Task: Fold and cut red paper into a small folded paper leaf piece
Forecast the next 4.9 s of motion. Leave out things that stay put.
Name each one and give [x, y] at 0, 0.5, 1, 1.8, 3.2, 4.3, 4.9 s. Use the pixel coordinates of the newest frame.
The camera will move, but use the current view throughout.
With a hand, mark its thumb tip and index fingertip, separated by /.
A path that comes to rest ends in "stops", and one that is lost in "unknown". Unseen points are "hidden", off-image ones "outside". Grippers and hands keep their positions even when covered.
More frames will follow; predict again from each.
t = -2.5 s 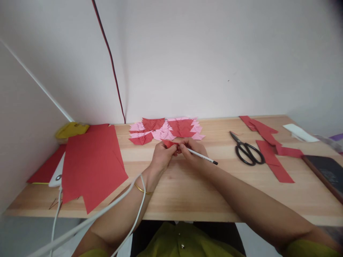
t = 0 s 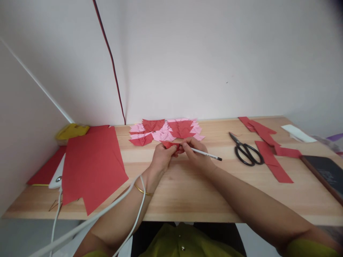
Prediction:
white pen: [205, 153] [203, 154] [210, 142] [225, 139] stops
red paper leaf: [172, 146] [172, 146] [171, 142] [177, 142] [181, 137] hidden [151, 127]
left hand: [179, 146]/[179, 147] [179, 147]/[179, 149] [175, 145]/[172, 147] [178, 146]/[172, 147] [169, 136]/[170, 140] [189, 159]/[189, 159] [189, 160]/[190, 161]
right hand: [183, 143]/[182, 146] [182, 145]/[180, 146] [200, 132]/[197, 130] [193, 137]/[191, 129] [191, 138]/[190, 143] unknown

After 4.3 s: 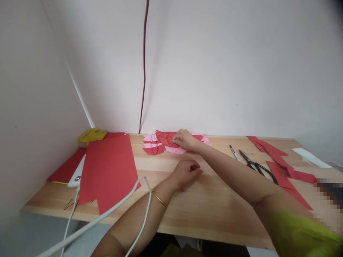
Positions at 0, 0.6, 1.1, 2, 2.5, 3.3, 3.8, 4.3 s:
small red paper sheet: [105, 168] [105, 168] [105, 168] [121, 177] [143, 180] [174, 223] [183, 215] [194, 208]
large red paper sheet: [118, 190] [118, 190] [118, 190] [115, 178] [113, 172] [121, 177] [117, 177] [121, 173]
left hand: [201, 171]/[201, 172] [201, 173]/[202, 174] [201, 176]/[200, 176] [145, 231]/[137, 200] [144, 210]/[136, 188] [116, 219]/[114, 192] [104, 219]/[108, 192] [115, 196]/[110, 181]

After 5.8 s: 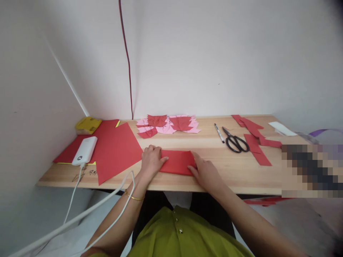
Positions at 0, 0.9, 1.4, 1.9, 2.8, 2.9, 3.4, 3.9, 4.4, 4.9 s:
small red paper sheet: [176, 162] [179, 143] stops
left hand: [166, 158]/[161, 153] [168, 139]/[165, 140] [165, 137]/[161, 143] [166, 138]/[163, 142] [163, 135]/[160, 139] [163, 135]/[160, 139] [166, 136]/[160, 139] [166, 137]/[161, 139] [168, 140]/[163, 137] [166, 137]/[161, 139]
right hand: [191, 165]/[191, 152] [189, 136]/[190, 140] [190, 136]/[189, 141] [190, 136]/[191, 142] [189, 137]/[193, 142] [190, 136]/[192, 142] [189, 137]/[192, 140] [190, 135]/[196, 141] [190, 137]/[192, 141] [190, 136]/[194, 142]

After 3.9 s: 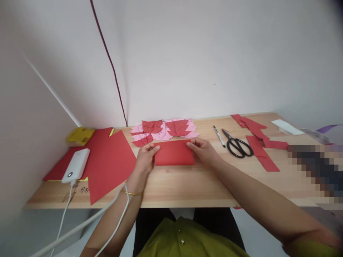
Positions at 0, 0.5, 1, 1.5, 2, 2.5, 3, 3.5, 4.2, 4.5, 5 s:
small red paper sheet: [174, 153] [175, 153] [175, 153] [173, 153] [174, 153] [179, 161] stops
left hand: [162, 147]/[156, 148] [164, 150]/[159, 146] [161, 147]/[157, 148] [160, 147]/[155, 148] [159, 147]/[155, 148] [163, 154]/[162, 156] [165, 155]/[171, 153] [176, 167]/[173, 158] [174, 174]/[177, 156] stops
right hand: [187, 144]/[194, 149] [187, 145]/[190, 148] [188, 144]/[193, 149] [188, 144]/[192, 149] [188, 143]/[192, 149] [190, 151]/[193, 154] [189, 150]/[183, 152] [180, 161]/[185, 155] [187, 170]/[184, 152] [198, 168]/[192, 153] [179, 185]/[178, 177]

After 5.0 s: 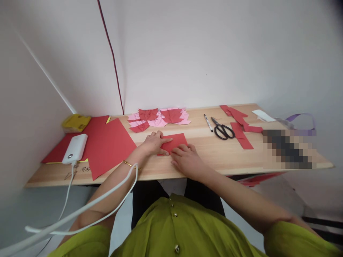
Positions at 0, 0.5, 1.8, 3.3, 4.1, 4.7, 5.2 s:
black scissors: [221, 128] [221, 128] [221, 128] [196, 141] [202, 139] [203, 144] [201, 145]
left hand: [168, 154]/[171, 141] [168, 154]/[171, 140] [158, 155]/[160, 144] [196, 150]/[194, 157] [203, 158]/[203, 163] [169, 143]/[165, 138] [168, 144]/[167, 136]
right hand: [172, 161]/[171, 156] [187, 155]/[183, 148] [179, 160]/[179, 157] [198, 140]/[197, 140] [199, 145]/[199, 154] [201, 149]/[204, 155] [200, 151]/[204, 156]

